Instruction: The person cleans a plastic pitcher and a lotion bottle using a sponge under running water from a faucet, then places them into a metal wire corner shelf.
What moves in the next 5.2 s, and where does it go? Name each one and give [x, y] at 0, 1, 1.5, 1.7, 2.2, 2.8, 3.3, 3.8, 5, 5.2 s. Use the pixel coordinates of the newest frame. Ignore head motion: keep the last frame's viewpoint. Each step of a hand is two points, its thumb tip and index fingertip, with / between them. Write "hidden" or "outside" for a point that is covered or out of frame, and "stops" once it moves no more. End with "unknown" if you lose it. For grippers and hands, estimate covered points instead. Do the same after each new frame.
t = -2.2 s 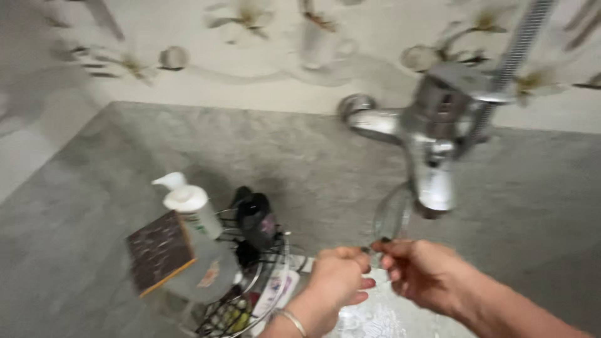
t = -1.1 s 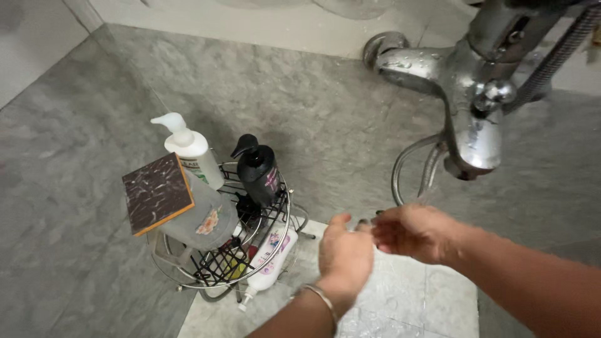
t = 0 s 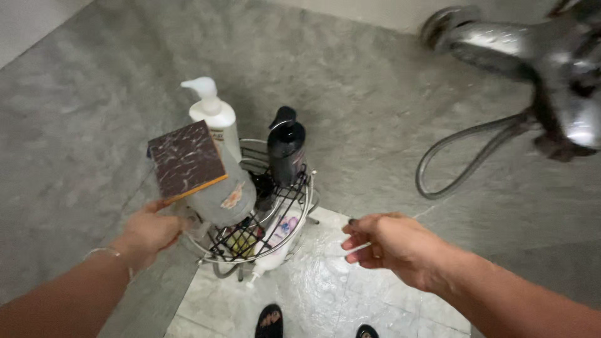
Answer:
translucent plastic pitcher with flower print: [216, 190] [215, 188] [238, 213] [254, 261] [307, 232] [381, 270] [368, 237] [347, 228] [412, 246] [412, 244]
brown and orange sponge: [187, 161] [185, 160] [326, 186] [407, 218] [448, 190] [409, 214] [412, 175] [400, 255] [425, 208] [421, 204]
left hand: [190, 224]/[172, 206] [204, 230]/[197, 221] [212, 245]/[193, 238] [215, 238]/[203, 241] [230, 223]/[250, 242] [300, 229]/[321, 246] [274, 220]/[297, 238] [276, 211]/[300, 227] [341, 192]/[322, 235] [339, 189]/[319, 232]
right hand: [354, 225]/[344, 234] [244, 168]/[247, 178] [358, 167]/[347, 173] [412, 189]/[400, 183] [414, 205]/[397, 170] [381, 245]/[366, 191] [387, 188]/[375, 159] [364, 265]/[358, 193] outside outside

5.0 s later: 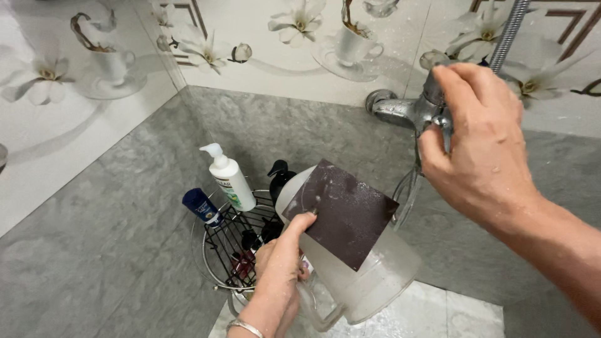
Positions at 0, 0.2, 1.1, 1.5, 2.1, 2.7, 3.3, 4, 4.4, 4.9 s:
translucent plastic pitcher with flower print: [349, 246] [350, 244] [332, 255] [315, 245] [305, 239] [280, 216] [263, 210] [297, 238] [289, 211] [339, 199]
brown and orange sponge: [342, 213] [340, 211] [332, 203] [328, 212] [318, 161] [312, 161] [305, 163] [352, 199] [389, 249] [367, 220]
chrome faucet lever: [453, 80] [455, 76] [438, 86] stops
left hand: [308, 215]/[298, 247] [307, 214]/[296, 246] [268, 233]/[288, 252] [250, 223]/[263, 249] [233, 217]/[261, 232] [275, 189]/[268, 222] [292, 202]/[269, 229] [331, 288]/[300, 271] [318, 275]/[286, 254] [294, 255]/[249, 160]
right hand: [431, 130]/[440, 70] [435, 138]/[440, 86] [332, 220]/[340, 183] [318, 217]/[332, 162] [314, 178]/[309, 177] [312, 179]/[309, 142] [311, 173]/[313, 155] [319, 197]/[314, 189] [369, 179]/[350, 198] [359, 187]/[341, 192]

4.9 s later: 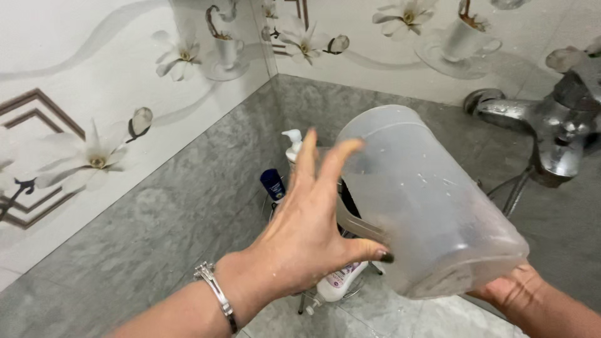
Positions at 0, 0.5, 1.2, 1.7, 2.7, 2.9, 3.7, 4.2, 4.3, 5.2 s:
translucent plastic pitcher with flower print: [427, 202] [354, 182] [352, 199] [356, 212] [223, 255] [258, 240] [254, 215] [301, 182] [295, 176] [357, 177]
brown and orange sponge: [450, 229] [429, 197] [348, 173] [362, 151] [269, 272] [298, 194] [293, 133] [344, 132] [342, 178] [364, 167]
left hand: [383, 249]/[352, 147] [301, 164]/[307, 166] [309, 201]/[304, 176] [295, 221]/[289, 196] [231, 315]/[234, 288] [255, 265]/[261, 261] [291, 229]/[294, 227] [315, 205]/[314, 204] [308, 195]/[307, 196] [328, 148]/[335, 165]
right hand: [443, 193]/[419, 195] [424, 180]/[408, 176] [350, 202]/[343, 162] [356, 177]/[359, 141] [269, 289]/[275, 225] [296, 220]/[299, 175] [295, 183]/[292, 122] [331, 174]/[339, 113] [335, 204]/[346, 132] [373, 213]/[338, 163]

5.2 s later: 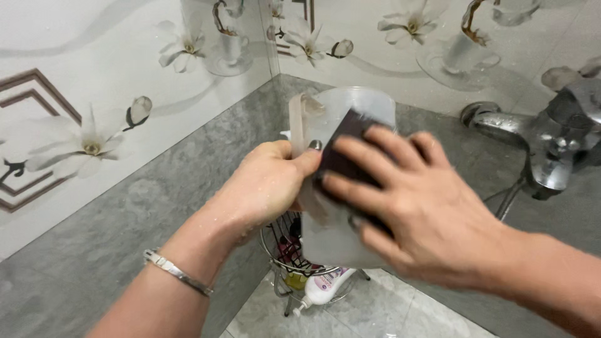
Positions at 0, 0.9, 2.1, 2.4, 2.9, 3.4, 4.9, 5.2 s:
translucent plastic pitcher with flower print: [349, 178] [364, 173] [363, 164] [363, 173] [304, 170] [332, 174] [329, 175] [334, 186]
brown and orange sponge: [357, 169] [416, 113] [441, 165] [436, 181] [356, 182] [379, 203] [321, 236] [357, 218]
left hand: [322, 149]/[328, 167] [332, 205]/[328, 192] [256, 197]/[308, 228] [293, 213]/[319, 220] [282, 210]/[293, 214] [288, 211]/[292, 204] [298, 143]/[331, 159] [302, 138]/[340, 172]
right hand: [364, 214]/[332, 164] [403, 132]/[425, 76] [413, 176]/[403, 130] [418, 162]/[407, 153] [361, 218]/[343, 180] [360, 240]/[341, 202] [338, 266]/[313, 219] [344, 251]/[315, 216]

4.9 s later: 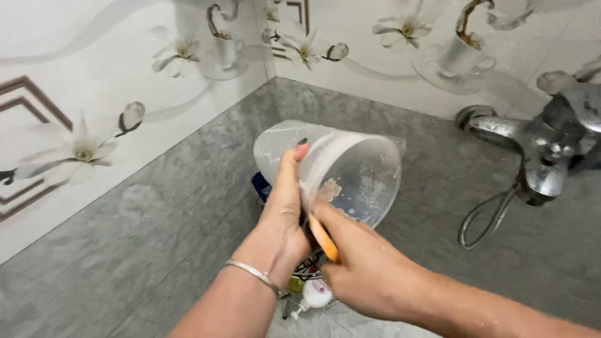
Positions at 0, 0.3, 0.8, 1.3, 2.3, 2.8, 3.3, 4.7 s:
translucent plastic pitcher with flower print: [329, 174] [334, 184] [318, 246] [426, 285] [387, 278] [374, 260] [384, 291] [407, 289]
brown and orange sponge: [321, 235] [358, 217] [339, 249] [426, 314] [418, 312] [410, 264] [418, 303] [400, 212]
left hand: [299, 142]/[331, 158] [302, 137]/[340, 171] [292, 232]/[343, 241] [377, 248]/[417, 274] [383, 218]/[379, 223] [402, 239]/[392, 207] [382, 311]/[392, 261] [352, 248]/[351, 251]
right hand: [338, 264]/[313, 218] [345, 249]/[316, 215] [339, 273]/[319, 226] outside/[405, 315] outside/[383, 320] [391, 281]/[379, 265] [427, 337]/[398, 318] [383, 229]/[394, 195]

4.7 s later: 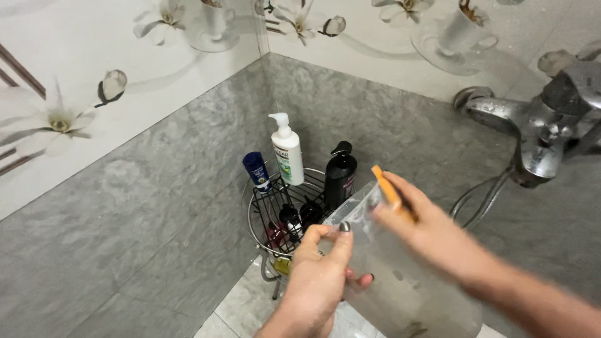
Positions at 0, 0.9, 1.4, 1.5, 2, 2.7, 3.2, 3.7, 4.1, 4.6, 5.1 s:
translucent plastic pitcher with flower print: [399, 272] [376, 234] [329, 206] [331, 201] [326, 186] [319, 178] [365, 207] [380, 204] [368, 211] [409, 269] [390, 276]
brown and orange sponge: [394, 195] [380, 180] [440, 197] [409, 173] [416, 167] [375, 190] [387, 171] [440, 207] [433, 173] [422, 208] [390, 211]
left hand: [345, 232]/[343, 235] [318, 202]/[319, 207] [260, 211]/[275, 212] [263, 223]/[272, 222] [290, 224]/[284, 223] [304, 207]/[298, 211] [293, 178]/[319, 193] [349, 225]/[315, 193] [316, 213]/[316, 188] [345, 240]/[363, 207] [349, 268]/[389, 246]
right hand: [378, 212]/[389, 178] [369, 203]/[376, 164] [431, 183]/[421, 183] [414, 185]/[414, 163] [416, 207]/[401, 150] [389, 224]/[358, 173] [378, 190]/[374, 148] [423, 208]/[419, 202] [418, 164]/[413, 172] [402, 200]/[399, 207] [389, 223]/[382, 213]

